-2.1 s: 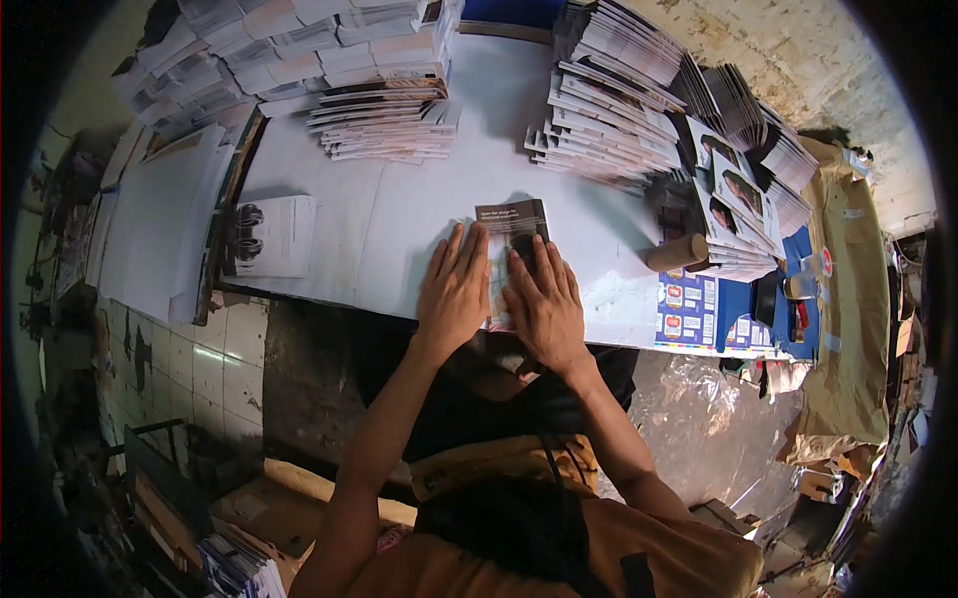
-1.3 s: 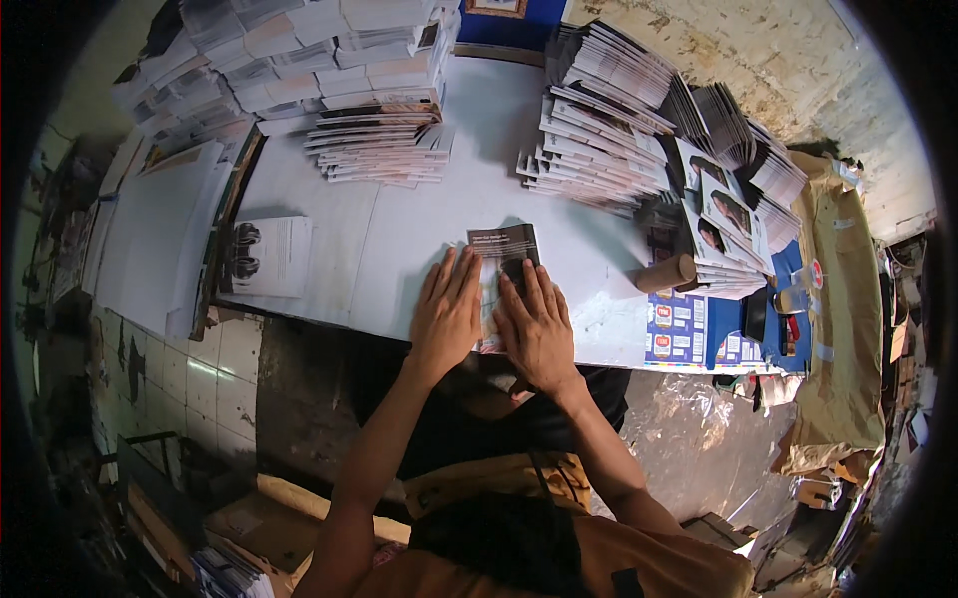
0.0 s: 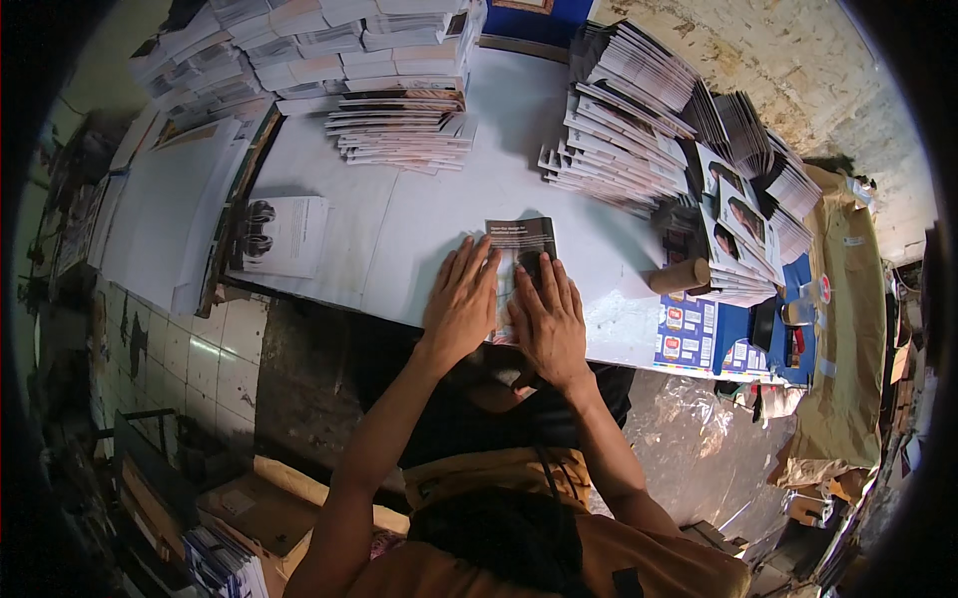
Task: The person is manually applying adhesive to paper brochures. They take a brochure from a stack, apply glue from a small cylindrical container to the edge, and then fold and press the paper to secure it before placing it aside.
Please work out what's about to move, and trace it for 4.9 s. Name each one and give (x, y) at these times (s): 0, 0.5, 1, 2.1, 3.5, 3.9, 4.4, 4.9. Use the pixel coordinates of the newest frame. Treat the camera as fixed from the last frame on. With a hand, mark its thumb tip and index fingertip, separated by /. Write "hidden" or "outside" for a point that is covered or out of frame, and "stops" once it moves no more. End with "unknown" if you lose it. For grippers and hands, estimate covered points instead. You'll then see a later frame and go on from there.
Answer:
folded printed brochure: (518, 280) (518, 278) (522, 280) (527, 281) (720, 188) (731, 191) stops
folded printed brochure: (280, 233) (280, 233) (280, 233) (280, 233) (280, 233) (280, 233) (353, 248) (473, 320)
brown cardboard cylinder: (680, 277) (680, 277) (680, 277) (555, 206) (636, 301) (679, 291) stops
left hand: (490, 279)/(494, 248) (496, 288)/(496, 256) (495, 298)/(496, 265) (498, 296)/(497, 263) (719, 214)/(748, 197) (384, 220)/(332, 178) (393, 284)/(395, 272) (439, 301)/(469, 255)
right hand: (516, 302)/(524, 265) (517, 301)/(523, 265) (537, 306)/(542, 271) (559, 219)/(554, 184) (629, 303)/(653, 278) (667, 301)/(692, 283) (620, 312)/(657, 276) (505, 384)/(498, 346)

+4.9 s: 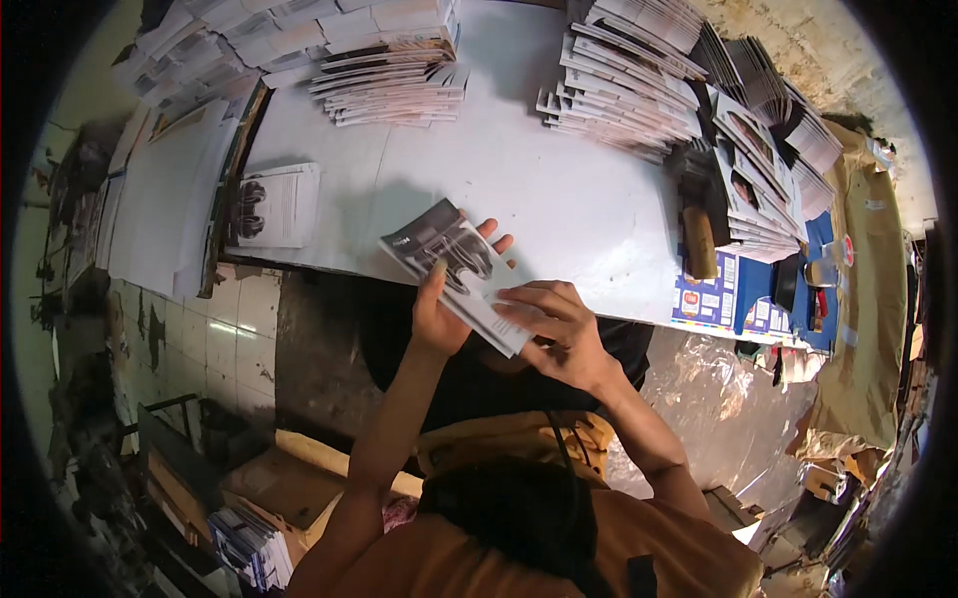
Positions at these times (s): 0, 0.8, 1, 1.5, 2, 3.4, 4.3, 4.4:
folded printed brochure: (461, 275) (491, 241) (503, 235) (569, 247) (596, 209) (529, 224) stops
left hand: (431, 258)/(465, 207) (505, 260)/(494, 186) (492, 249)/(486, 183) (490, 307)/(546, 234) (573, 257)/(578, 204) (497, 241)/(492, 200) (507, 247)/(505, 206) unknown
right hand: (509, 344)/(498, 303) (522, 287)/(518, 287) (527, 273)/(520, 270) (589, 211)/(591, 191) (636, 186)/(621, 191) (536, 239)/(545, 197) unknown

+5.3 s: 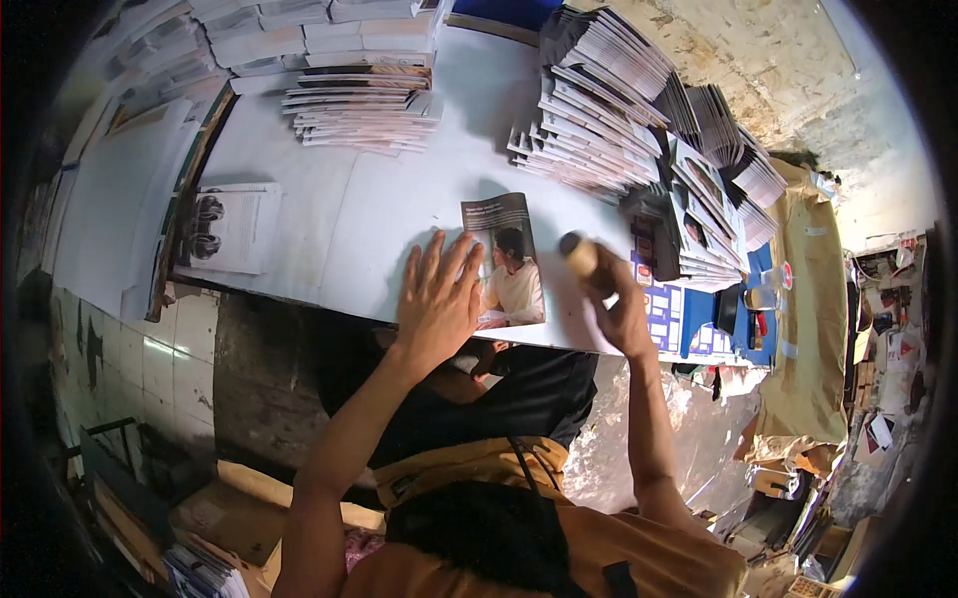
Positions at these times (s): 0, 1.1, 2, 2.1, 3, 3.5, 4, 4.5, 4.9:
folded printed brochure: (504, 260) (473, 277) (705, 162) stops
folded printed brochure: (232, 226) (232, 226) (232, 226) (232, 226) (417, 328) (421, 326) (498, 302) (500, 255) (488, 245)
brown cardboard cylinder: (588, 263) (610, 266) (583, 272) (591, 276) (610, 276) stops
left hand: (472, 284)/(476, 243) (460, 284)/(494, 237) (498, 203)/(504, 138) (356, 183)/(294, 132) (362, 316)/(419, 249) (437, 324)/(442, 261) (460, 369)/(513, 286) (513, 325)/(518, 250) (496, 305)/(510, 245)
right hand: (585, 287)/(596, 238) (603, 275)/(619, 247) (570, 291)/(606, 248) (580, 291)/(616, 254) (494, 368)/(471, 332) (445, 383)/(463, 348) (557, 256)/(538, 236) (566, 241)/(569, 233) (597, 326)/(609, 307)

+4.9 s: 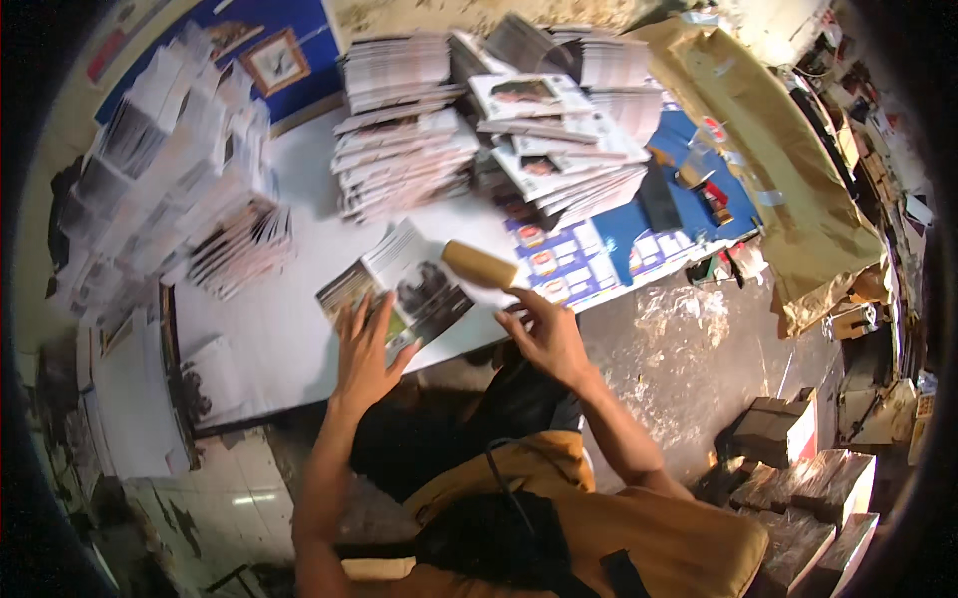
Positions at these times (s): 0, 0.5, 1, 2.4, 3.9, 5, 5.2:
folded printed brochure: (395, 292) (385, 302) (398, 286) (387, 292) (423, 292) hidden hidden
left hand: (412, 341)/(390, 289) (353, 296)/(335, 259) (416, 296)/(392, 261) (392, 313)/(366, 273) (425, 310)/(412, 269) (432, 304)/(428, 272) (421, 306)/(416, 268)
right hand: (501, 313)/(509, 288) (670, 330)/(667, 321) (578, 292)/(581, 270) (627, 213)/(651, 199) (464, 323)/(477, 279) (417, 310)/(403, 273) (412, 297)/(416, 250)

